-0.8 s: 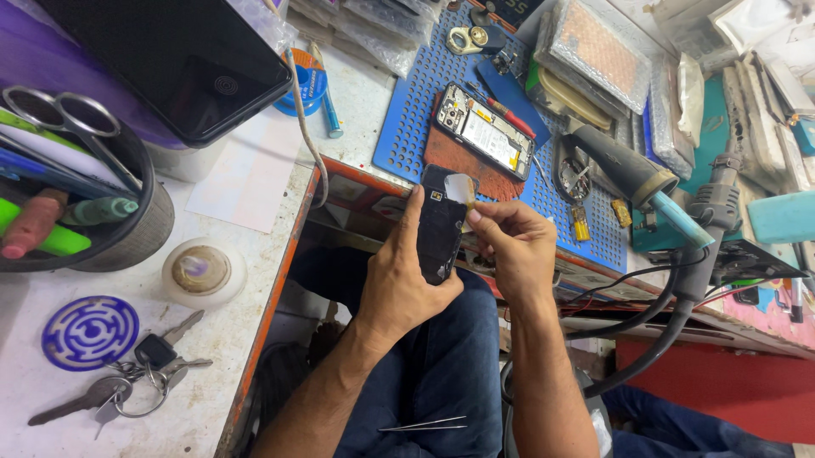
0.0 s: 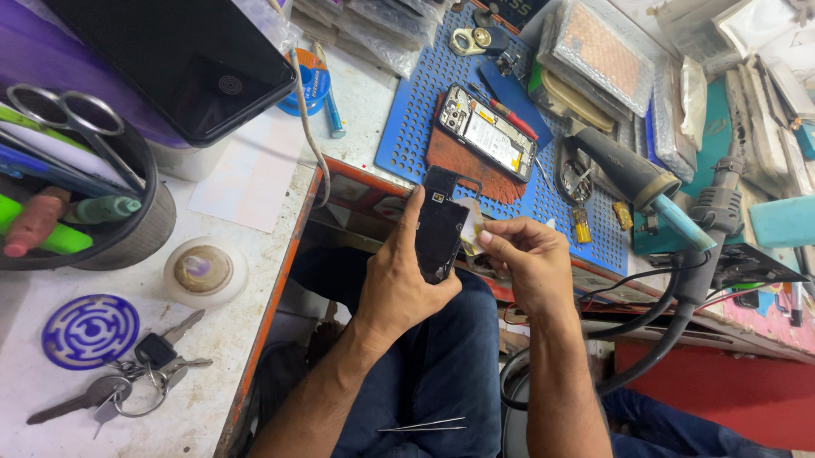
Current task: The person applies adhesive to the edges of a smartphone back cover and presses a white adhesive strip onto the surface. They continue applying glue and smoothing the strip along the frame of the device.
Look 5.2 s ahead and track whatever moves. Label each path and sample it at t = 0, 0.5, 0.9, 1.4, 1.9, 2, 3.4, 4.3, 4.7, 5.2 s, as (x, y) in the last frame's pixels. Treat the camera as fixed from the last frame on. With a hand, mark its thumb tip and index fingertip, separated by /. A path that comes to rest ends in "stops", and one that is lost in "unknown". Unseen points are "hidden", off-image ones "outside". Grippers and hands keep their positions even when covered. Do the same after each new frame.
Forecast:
right hand: (484, 233)/(486, 225) (481, 218)/(484, 199) (480, 211)/(481, 201) (478, 212)/(481, 201) (477, 212)/(479, 201) (476, 214)/(479, 203) (477, 214)/(478, 205) (472, 208)/(475, 200) (472, 207)/(475, 200) (500, 216)/(505, 207)

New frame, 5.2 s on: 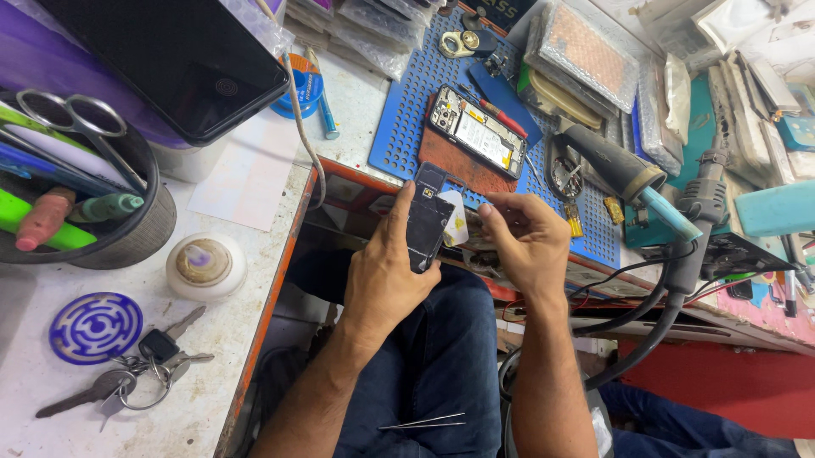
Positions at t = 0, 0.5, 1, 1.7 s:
metal tweezers: (424, 421) (424, 421) (424, 421) (408, 431)
left hand: (437, 262)/(404, 178) (435, 262)/(417, 180) (437, 262)/(424, 180) (429, 264)/(413, 179)
right hand: (486, 209)/(491, 200) (562, 253)/(569, 241) (542, 259)/(549, 244) (411, 434)/(403, 427)

